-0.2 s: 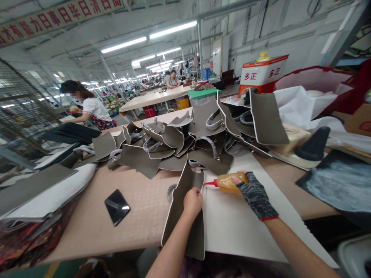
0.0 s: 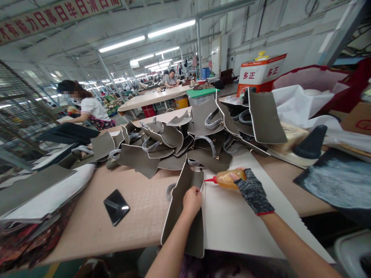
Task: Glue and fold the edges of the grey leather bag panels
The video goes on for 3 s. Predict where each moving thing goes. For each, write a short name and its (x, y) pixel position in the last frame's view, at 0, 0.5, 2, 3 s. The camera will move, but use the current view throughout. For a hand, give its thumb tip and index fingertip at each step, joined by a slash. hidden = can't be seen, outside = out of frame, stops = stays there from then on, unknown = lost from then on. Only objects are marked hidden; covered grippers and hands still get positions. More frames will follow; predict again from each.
glue squeeze bottle with red nozzle: (228, 179) (228, 179) (236, 213) (266, 195)
right hand: (233, 174)/(238, 171) (233, 173)/(236, 171) (242, 202)/(243, 199) (272, 194)/(256, 194)

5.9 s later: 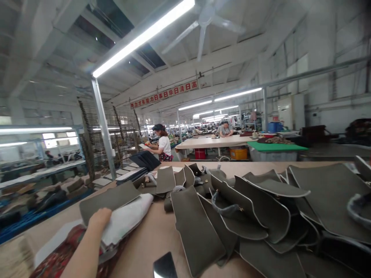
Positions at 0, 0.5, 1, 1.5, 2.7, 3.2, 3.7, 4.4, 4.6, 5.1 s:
grey leather bag panel: (110, 201) (151, 241) hidden hidden hidden hidden hidden hidden hidden hidden

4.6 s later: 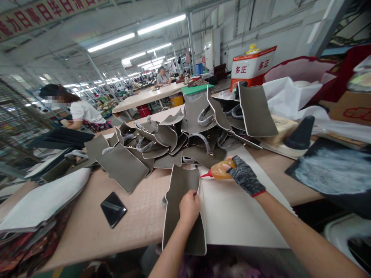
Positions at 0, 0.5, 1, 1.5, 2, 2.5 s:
glue squeeze bottle with red nozzle: (222, 169) (223, 173) (225, 180) (230, 194) (235, 212) hidden
right hand: (224, 164)/(227, 160) (225, 167)/(226, 164) (228, 173)/(229, 170) (232, 186)/(233, 182) (239, 200)/(238, 194) unknown

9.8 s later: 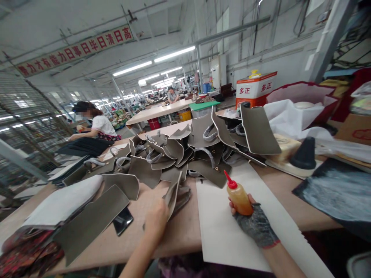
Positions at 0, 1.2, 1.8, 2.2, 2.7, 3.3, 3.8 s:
glue squeeze bottle with red nozzle: (239, 198) hidden (237, 194) (231, 187) (231, 185) (232, 190) (237, 203)
grey leather bag panel: (173, 198) (192, 217) stops
left hand: (162, 207)/(164, 210) (209, 205)/(205, 195) (204, 202)/(205, 192) stops

